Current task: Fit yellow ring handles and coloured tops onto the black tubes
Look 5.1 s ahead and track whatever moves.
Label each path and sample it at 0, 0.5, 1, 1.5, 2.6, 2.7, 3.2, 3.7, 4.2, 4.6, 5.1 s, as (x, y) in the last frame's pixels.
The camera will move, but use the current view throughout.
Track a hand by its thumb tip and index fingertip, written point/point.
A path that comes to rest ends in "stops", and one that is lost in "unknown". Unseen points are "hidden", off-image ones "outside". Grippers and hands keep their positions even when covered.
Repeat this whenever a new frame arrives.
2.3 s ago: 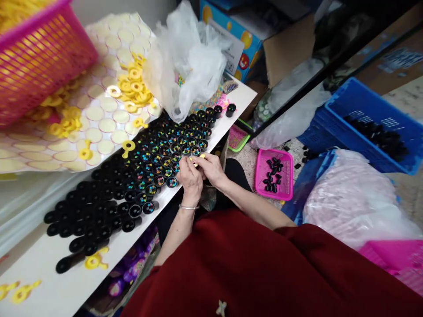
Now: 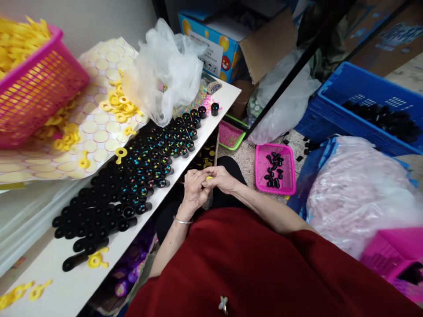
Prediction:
yellow ring handle: (209, 179) (202, 177) (204, 175) (210, 182) (212, 181) (215, 181) (232, 190) (238, 190) (240, 199) (245, 204) (247, 211)
left hand: (211, 182)/(212, 177) (203, 177)/(205, 170) (207, 175)/(207, 172) (214, 182)/(214, 184) (214, 184)/(214, 178) (219, 185)/(217, 179) (227, 193)/(227, 184) (244, 194)/(238, 185) (241, 201)/(243, 196) (256, 210)/(243, 199) (255, 216)/(246, 205)
right hand: (204, 185)/(200, 176) (199, 183)/(193, 171) (206, 177)/(197, 169) (209, 189)/(207, 178) (211, 195)/(210, 169) (216, 189)/(215, 172) (231, 198)/(228, 190) (247, 199)/(240, 177) (244, 197)/(242, 188) (248, 216)/(246, 194) (247, 225)/(241, 206)

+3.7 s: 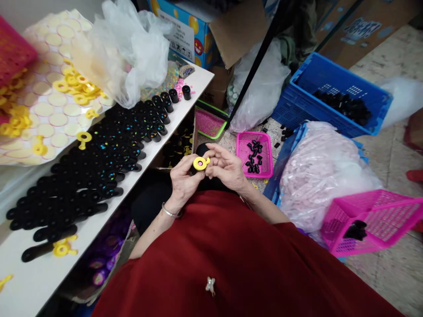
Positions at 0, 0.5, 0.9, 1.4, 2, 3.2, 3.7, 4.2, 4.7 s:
yellow ring handle: (200, 163) (206, 173) (211, 179) (214, 186) (210, 182) (203, 181) (179, 158) hidden hidden
left hand: (207, 168)/(203, 160) (208, 177)/(209, 171) (221, 183)/(212, 176) (222, 190)/(215, 182) (216, 185)/(210, 183) (206, 178)/(208, 179) (170, 164)/(166, 149) (159, 138)/(155, 140) (160, 135)/(155, 138)
right hand: (205, 168)/(201, 151) (206, 169)/(207, 164) (211, 187)/(213, 170) (211, 195)/(208, 182) (205, 190)/(212, 184) (197, 183)/(195, 179) (172, 163)/(173, 154) (177, 121)/(175, 123) (192, 91)/(192, 95)

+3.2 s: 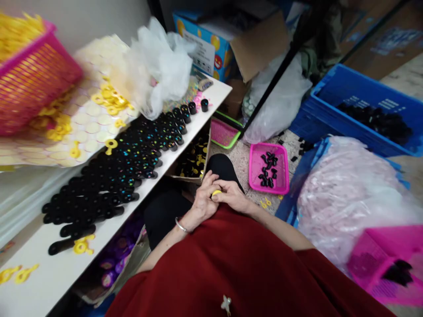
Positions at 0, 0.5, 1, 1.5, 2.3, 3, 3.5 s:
yellow ring handle: (216, 193) (193, 166) hidden hidden hidden hidden hidden
left hand: (219, 191)/(221, 191) (184, 173)/(183, 158) (176, 147)/(172, 148) (177, 144)/(172, 146) (176, 151)/(174, 151) (176, 153)/(176, 153) (175, 153)/(176, 157)
right hand: (210, 196)/(208, 191) (186, 172)/(187, 162) (194, 131)/(192, 132) (210, 103)/(209, 106) (192, 130)/(191, 131) (172, 149)/(172, 153) (174, 148)/(173, 153)

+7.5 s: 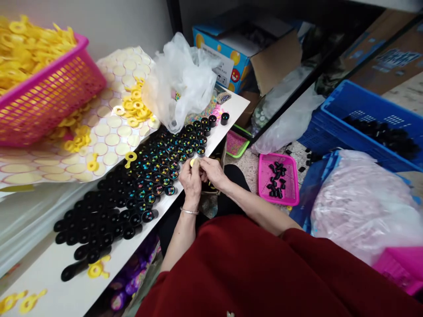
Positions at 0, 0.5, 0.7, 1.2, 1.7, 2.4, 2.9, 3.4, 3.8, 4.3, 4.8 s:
yellow ring handle: (194, 162) (210, 172) (215, 175) (223, 180) (222, 183) (213, 177) hidden hidden hidden hidden hidden
left hand: (195, 161)/(196, 160) (217, 176)/(210, 169) (223, 179)/(217, 172) (224, 184)/(226, 179) (227, 186)/(222, 179) (210, 181)/(214, 173) (207, 153)/(199, 157) (201, 156)/(197, 158) (201, 157)/(198, 161) stops
right hand: (196, 158)/(197, 167) (223, 166)/(215, 164) (229, 178)/(220, 168) (219, 186)/(214, 178) (226, 181)/(216, 180) (209, 181)/(204, 175) (228, 120)/(228, 121) (131, 114)/(133, 124) (226, 101)/(225, 101) (228, 112)/(225, 114) (223, 132)/(221, 136)

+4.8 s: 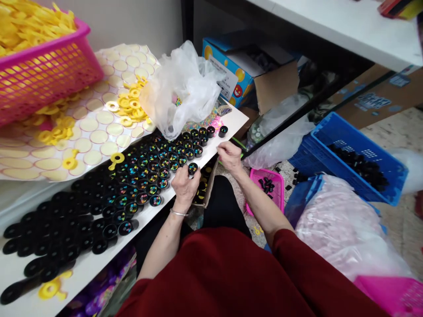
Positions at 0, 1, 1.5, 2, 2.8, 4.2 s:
right hand: (220, 144)/(217, 147) (194, 166)/(193, 169) (194, 165)/(192, 171) (230, 128)/(225, 128) (225, 137)/(218, 131) (217, 137)/(215, 141)

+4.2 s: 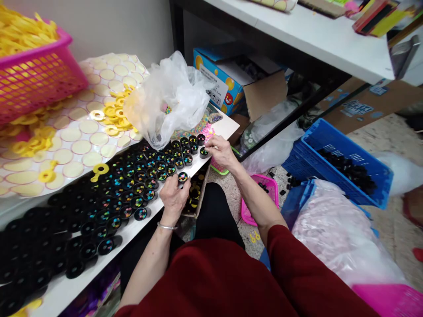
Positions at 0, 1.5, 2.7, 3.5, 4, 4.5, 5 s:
right hand: (207, 146)/(206, 150) (203, 152)/(203, 154) (219, 137)/(216, 138) (219, 138)/(216, 139) (218, 140)/(215, 141) (218, 137)/(216, 138) (213, 143)/(210, 145)

